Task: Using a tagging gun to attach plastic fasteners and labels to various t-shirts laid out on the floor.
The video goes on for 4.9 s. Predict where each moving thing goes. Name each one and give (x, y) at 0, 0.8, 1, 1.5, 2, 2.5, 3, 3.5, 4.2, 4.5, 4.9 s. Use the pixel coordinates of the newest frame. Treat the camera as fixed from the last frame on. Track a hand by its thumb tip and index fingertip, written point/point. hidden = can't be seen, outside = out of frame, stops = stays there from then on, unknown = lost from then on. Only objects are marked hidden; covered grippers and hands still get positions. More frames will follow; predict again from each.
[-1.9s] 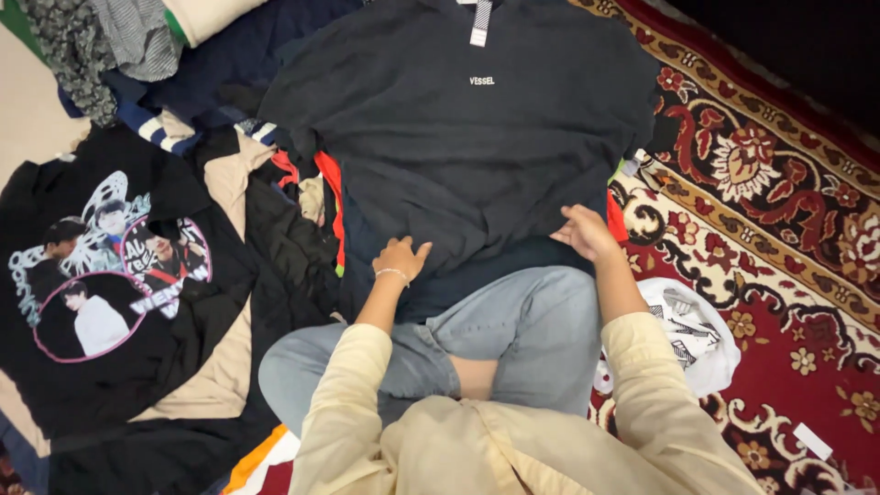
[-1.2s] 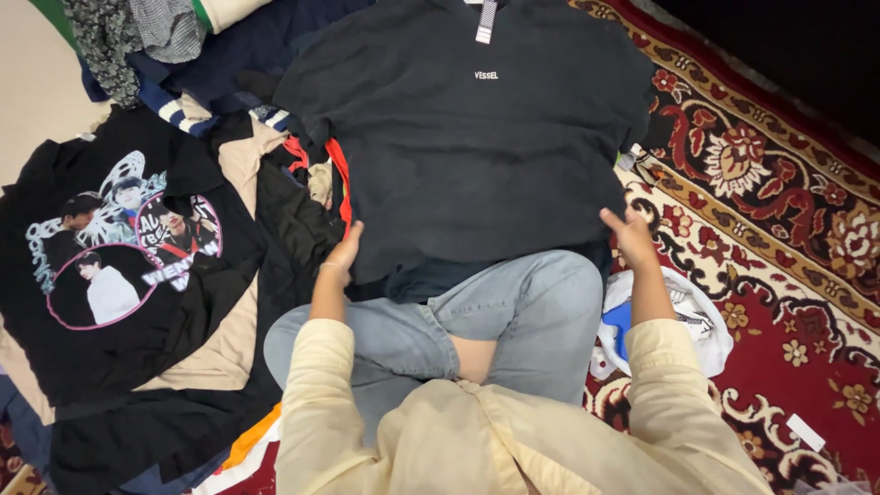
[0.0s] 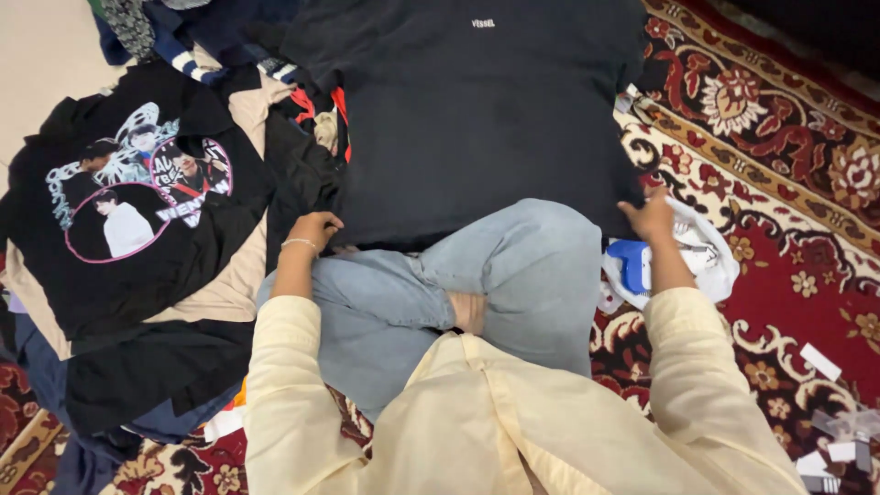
left hand: (334, 231)/(340, 227) (421, 221)/(405, 219) (450, 164)/(439, 141) (421, 83)/(400, 62) (408, 60)/(384, 29) (337, 28)/(323, 20) outside outside outside (417, 52)/(400, 21) (408, 165)/(394, 140)
right hand: (620, 203)/(648, 194) (566, 193)/(574, 193) (541, 145)/(553, 119) (551, 69)/(573, 48) (554, 35)/(585, 11) (555, 56)/(584, 27) (556, 59)/(585, 28) (556, 61)/(586, 30) (555, 60)/(585, 28) (556, 66)/(586, 35) (562, 87)/(587, 54)

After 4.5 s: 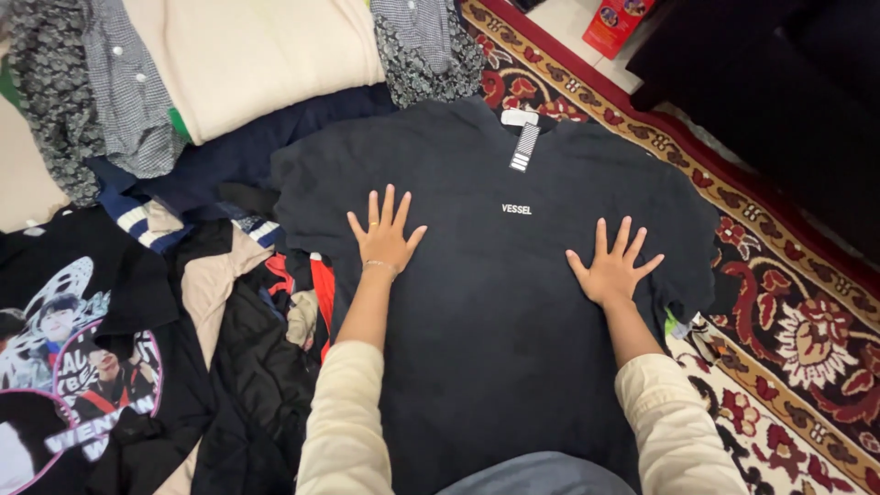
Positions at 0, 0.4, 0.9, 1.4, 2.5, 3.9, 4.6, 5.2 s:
black graphic print t-shirt: (83, 364) (83, 364) (83, 364) (83, 364) (171, 344) (301, 462) (508, 432) (499, 421)
left hand: (423, 230)/(408, 197) (402, 347)/(390, 314) (370, 465)/(382, 441) (12, 485)/(9, 472) (16, 419)/(17, 422) outside (365, 416)/(347, 411) (365, 468)/(333, 436)
right hand: (571, 252)/(602, 223) (575, 264)/(600, 232) (351, 400)/(357, 375) (252, 344)/(250, 340) (282, 274)/(290, 271) (415, 331)/(408, 329) (658, 384)/(652, 371) (627, 410)/(649, 403)

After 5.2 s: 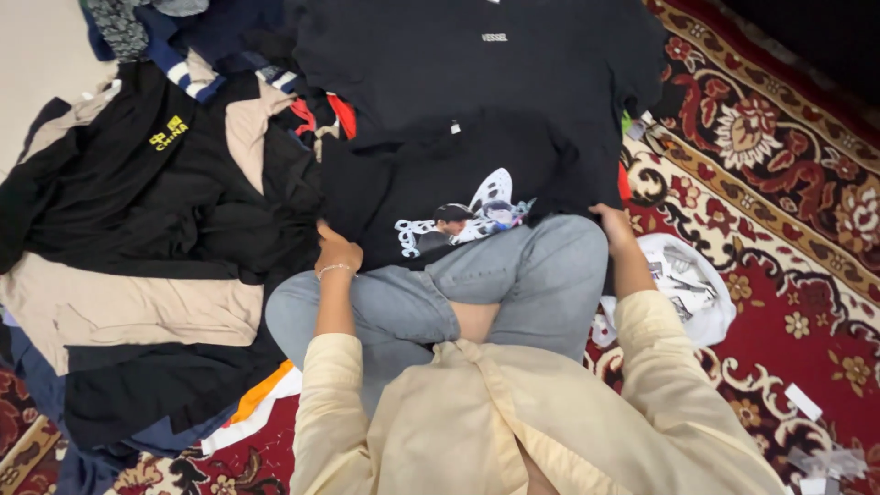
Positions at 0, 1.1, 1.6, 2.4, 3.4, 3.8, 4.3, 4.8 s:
blue tagging gun: hidden (665, 312) (692, 364) (752, 385) (757, 383) (716, 354) (715, 351) (711, 347)
left hand: (347, 248)/(318, 224) (643, 312)/(659, 288) (647, 310)/(663, 304) (647, 305)/(658, 302) (666, 316)/(675, 319) (674, 318)/(685, 312) (670, 321)/(675, 320) (676, 317)/(679, 311)
right hand: (581, 208)/(603, 207) (624, 329)/(659, 313) (657, 373)/(692, 363) (721, 377)/(739, 372) (733, 373)/(749, 371) (688, 347)/(700, 348) (687, 338)/(699, 343) (684, 340)/(694, 342)

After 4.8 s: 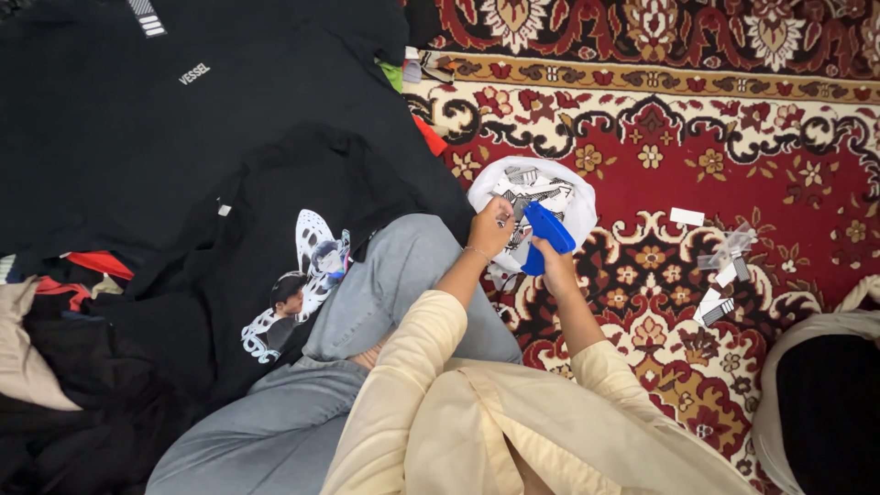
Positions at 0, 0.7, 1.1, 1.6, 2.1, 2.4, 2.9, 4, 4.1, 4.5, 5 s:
black graphic print t-shirt: (282, 258) (282, 258) (282, 258) (283, 246) (266, 263) (272, 261) (273, 269) (253, 264) (253, 264) (253, 264) (264, 255)
blue tagging gun: (546, 232) (451, 206) (301, 218) (304, 224) (301, 230) (304, 231) (281, 273) stops
black-and-white striped hang tag: (516, 210) (411, 206) (276, 236) (279, 237) (280, 245) (280, 246) (251, 291) (256, 287) stops
left hand: (513, 218)/(512, 211) (401, 221)/(403, 192) (248, 243)/(243, 227) (216, 247)/(197, 244) (187, 289)/(176, 267) (213, 279)/(208, 276) (222, 300)/(213, 285) (246, 301)/(242, 298) (237, 302)/(234, 298) (187, 319)/(179, 320) (245, 273)/(236, 283)
right hand: (529, 234)/(540, 227) (444, 214)/(447, 197) (279, 233)/(285, 213) (282, 243)/(294, 224) (280, 251)/(292, 228) (285, 254)/(292, 235) (268, 302)/(265, 283) (274, 291)/(261, 282) (273, 294)/(269, 276) (268, 300)/(269, 282) (267, 303)/(272, 280)

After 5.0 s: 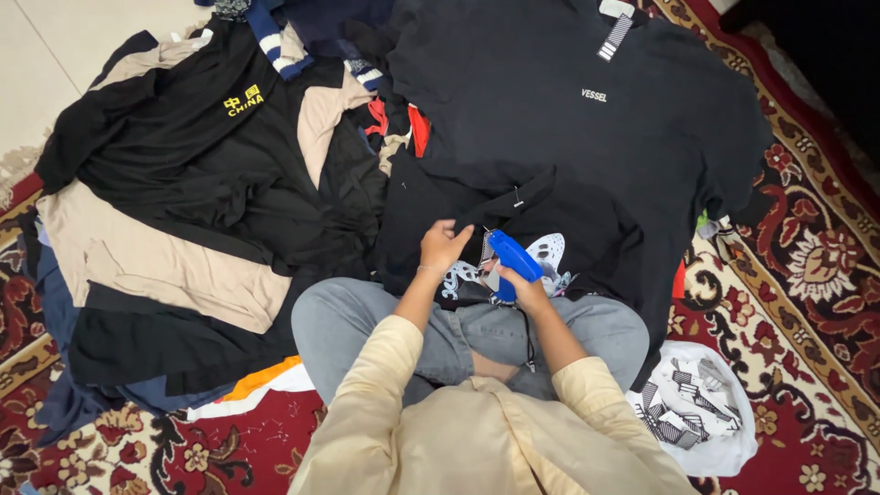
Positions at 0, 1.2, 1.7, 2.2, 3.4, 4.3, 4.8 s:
black-and-white striped hang tag: (488, 249) (484, 250) (477, 254) stops
left hand: (472, 229)/(454, 225) (464, 229)/(462, 216) (463, 232)/(464, 216) (458, 228)/(462, 217) (474, 239)/(477, 232) (469, 227)/(464, 218) (465, 231)/(466, 221)

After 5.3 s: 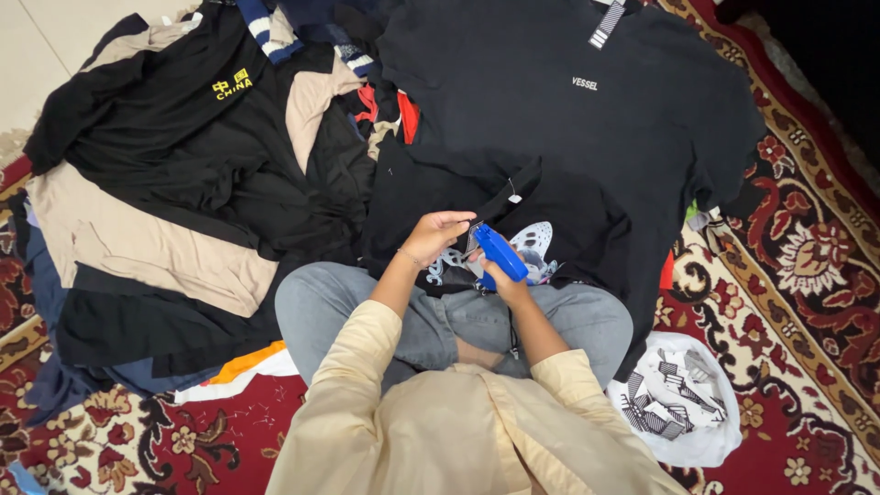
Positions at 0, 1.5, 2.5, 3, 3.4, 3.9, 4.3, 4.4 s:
blue tagging gun: (496, 256) (504, 250) (501, 246) (500, 246) (502, 251) (503, 247) (552, 248) (605, 267)
black-and-white striped hang tag: (472, 243) (475, 239) (473, 244) (471, 245) (456, 227) (464, 234) hidden hidden
left hand: (467, 227)/(470, 215) (474, 231)/(482, 224) (475, 232)/(476, 222) (473, 227)/(472, 219) (451, 214)/(448, 208) (444, 214)/(445, 200) (515, 233)/(525, 211) (572, 259)/(584, 246)
right hand: (480, 258)/(485, 229) (487, 251)/(488, 254) (482, 251)/(482, 262) (477, 250)/(478, 248) (478, 255)/(475, 258) (479, 248)/(474, 249) (537, 244)/(527, 241) (591, 261)/(579, 257)

